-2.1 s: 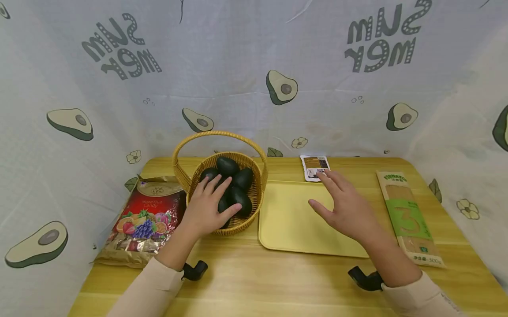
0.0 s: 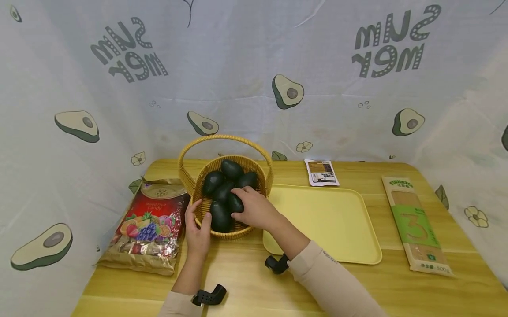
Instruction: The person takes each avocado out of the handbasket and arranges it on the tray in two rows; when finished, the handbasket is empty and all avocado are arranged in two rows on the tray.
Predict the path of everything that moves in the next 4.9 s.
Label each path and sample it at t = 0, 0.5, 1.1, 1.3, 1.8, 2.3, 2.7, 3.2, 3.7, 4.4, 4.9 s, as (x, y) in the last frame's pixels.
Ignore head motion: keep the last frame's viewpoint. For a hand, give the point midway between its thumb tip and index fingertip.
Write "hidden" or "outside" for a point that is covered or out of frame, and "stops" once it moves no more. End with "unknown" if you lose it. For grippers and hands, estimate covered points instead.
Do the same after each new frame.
dark green avocado: (237, 203) (245, 196) (290, 187) (288, 194) (277, 196) stops
right hand: (240, 204) (250, 196) (298, 181) (295, 185) (285, 195) (285, 192) (287, 191) (290, 179) (237, 207) (221, 220) (229, 211)

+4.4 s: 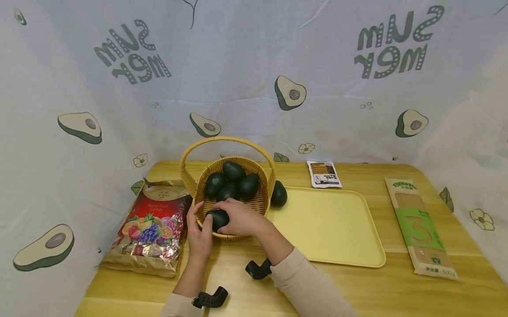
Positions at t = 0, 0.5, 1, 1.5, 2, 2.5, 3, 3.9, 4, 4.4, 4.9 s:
dark green avocado: (220, 219) (226, 210) (240, 205) (264, 201) (304, 189) (321, 197) stops
right hand: (223, 222) (231, 213) (244, 205) (269, 200) (313, 184) (330, 188) (329, 191) stops

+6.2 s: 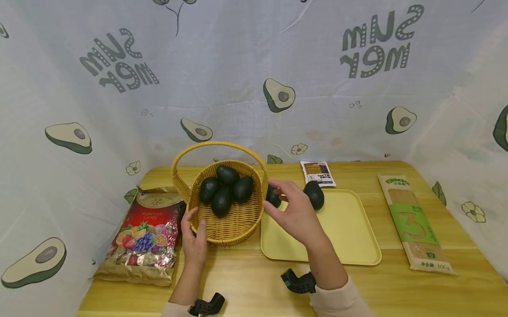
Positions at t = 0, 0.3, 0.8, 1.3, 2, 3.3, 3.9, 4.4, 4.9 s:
dark green avocado: (222, 202) (222, 202) (222, 202) (219, 202) (219, 203) (242, 200) (277, 197) (311, 189) (336, 192)
right hand: (275, 195) (253, 205) (235, 205) (223, 202) (222, 204) (249, 199) (285, 195) (322, 184) (347, 184)

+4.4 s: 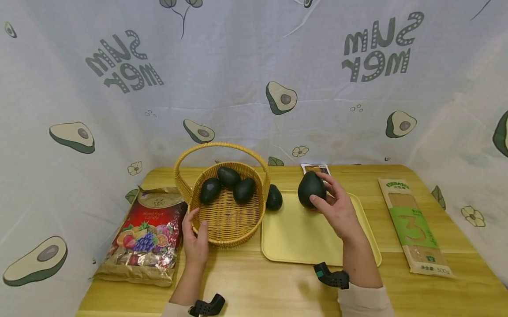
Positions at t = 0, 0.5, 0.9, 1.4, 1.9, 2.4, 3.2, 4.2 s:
dark green avocado: (312, 190) (337, 194) (353, 201) stops
right hand: (324, 185) (347, 186) (364, 195) (367, 200) (369, 199) (370, 200) (371, 197) (309, 192)

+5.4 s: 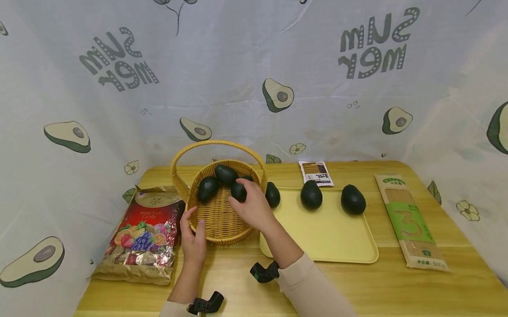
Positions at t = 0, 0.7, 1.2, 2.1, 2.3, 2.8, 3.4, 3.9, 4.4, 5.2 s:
dark green avocado: (240, 189) (238, 188) (232, 193) (230, 185) (232, 191) (244, 202) (266, 213) (275, 227) (271, 236) (270, 237)
right hand: (241, 190) (236, 187) (234, 192) (238, 182) (240, 187) (250, 199) (273, 209) (281, 223) (275, 231) (278, 231)

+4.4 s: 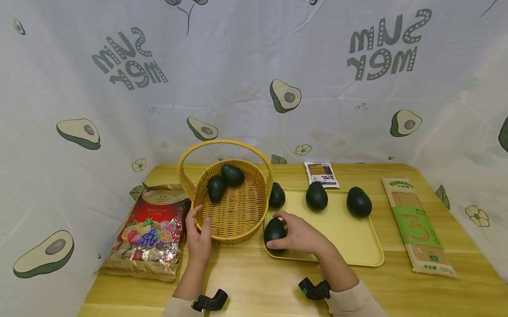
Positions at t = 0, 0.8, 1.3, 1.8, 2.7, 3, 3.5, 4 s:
right hand: (280, 231) (283, 231) (282, 232) (283, 234) (275, 215) (250, 209) (227, 188) (222, 183)

